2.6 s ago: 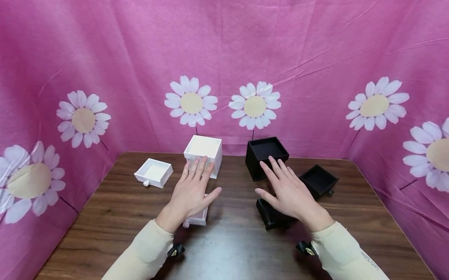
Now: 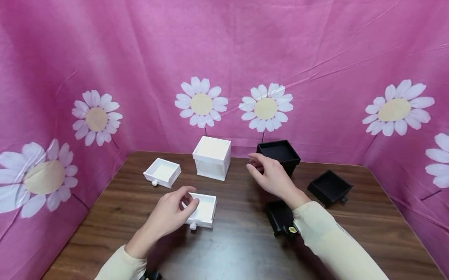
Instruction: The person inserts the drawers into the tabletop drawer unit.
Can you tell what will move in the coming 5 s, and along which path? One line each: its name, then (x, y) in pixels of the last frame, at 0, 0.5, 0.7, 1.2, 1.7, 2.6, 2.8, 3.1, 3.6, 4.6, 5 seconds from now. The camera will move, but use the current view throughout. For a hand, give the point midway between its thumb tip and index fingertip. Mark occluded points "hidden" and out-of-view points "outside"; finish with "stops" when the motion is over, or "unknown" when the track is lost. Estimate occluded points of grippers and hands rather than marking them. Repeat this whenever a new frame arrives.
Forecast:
left hand: (199, 198) (195, 206) (195, 210) (195, 221) (194, 229) (198, 232) (200, 232) (200, 232) (199, 230) (199, 226) (200, 223)
right hand: (252, 162) (243, 159) (241, 157) (237, 153) (232, 152) (228, 150) stops

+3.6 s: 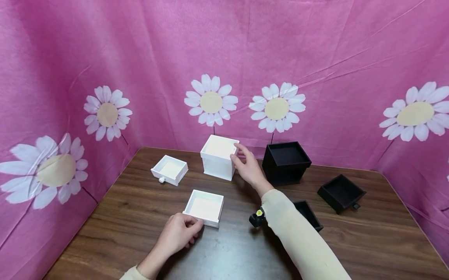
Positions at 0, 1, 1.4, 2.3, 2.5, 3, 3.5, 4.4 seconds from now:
small white drawer with knob: (204, 208) (204, 205) (205, 204) (209, 191) (209, 187) (211, 183) (211, 181) (213, 179)
left hand: (205, 230) (205, 226) (206, 223) (210, 206) (210, 204) (213, 199) (213, 196) (215, 193)

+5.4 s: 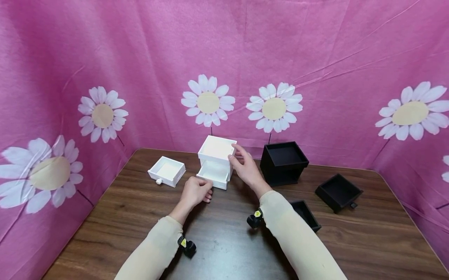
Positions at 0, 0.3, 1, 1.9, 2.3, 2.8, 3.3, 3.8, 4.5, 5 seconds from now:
left hand: (216, 187) (217, 185) (219, 180) (219, 180) (212, 184) (199, 188) (185, 191) (172, 190) (160, 187) (161, 185)

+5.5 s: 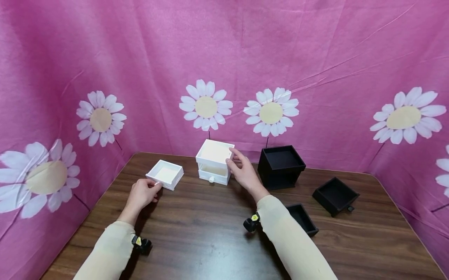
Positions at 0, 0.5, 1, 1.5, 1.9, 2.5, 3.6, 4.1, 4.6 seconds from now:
small white drawer with knob: (164, 175) (162, 176) (161, 178) (164, 178) (174, 180) (185, 180) (197, 180) (203, 180) (205, 179)
left hand: (161, 189) (160, 189) (159, 189) (163, 191) (174, 192) (184, 193) (198, 195) (204, 195) (207, 195)

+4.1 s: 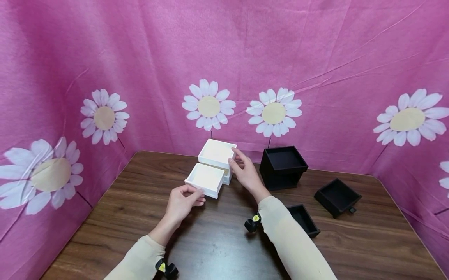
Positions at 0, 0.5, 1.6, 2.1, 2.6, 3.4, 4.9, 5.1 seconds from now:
small white drawer with knob: (205, 180) (208, 178) (211, 175) (212, 171) (213, 169) stops
left hand: (206, 194) (209, 194) (214, 190) (215, 184) (217, 180) (219, 174) (217, 182) (219, 184)

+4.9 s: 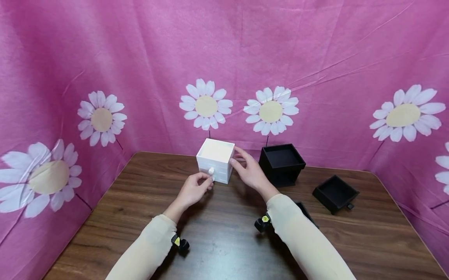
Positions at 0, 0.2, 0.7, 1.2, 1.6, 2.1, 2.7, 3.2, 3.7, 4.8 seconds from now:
left hand: (216, 181) (218, 183) (226, 184) (234, 183) (241, 183) (251, 182) (260, 173) (265, 168) (268, 161) (276, 156)
right hand: (236, 154) (238, 157) (242, 161) (252, 165) (260, 169) (270, 176) (287, 187) (304, 200) (318, 212) (323, 239)

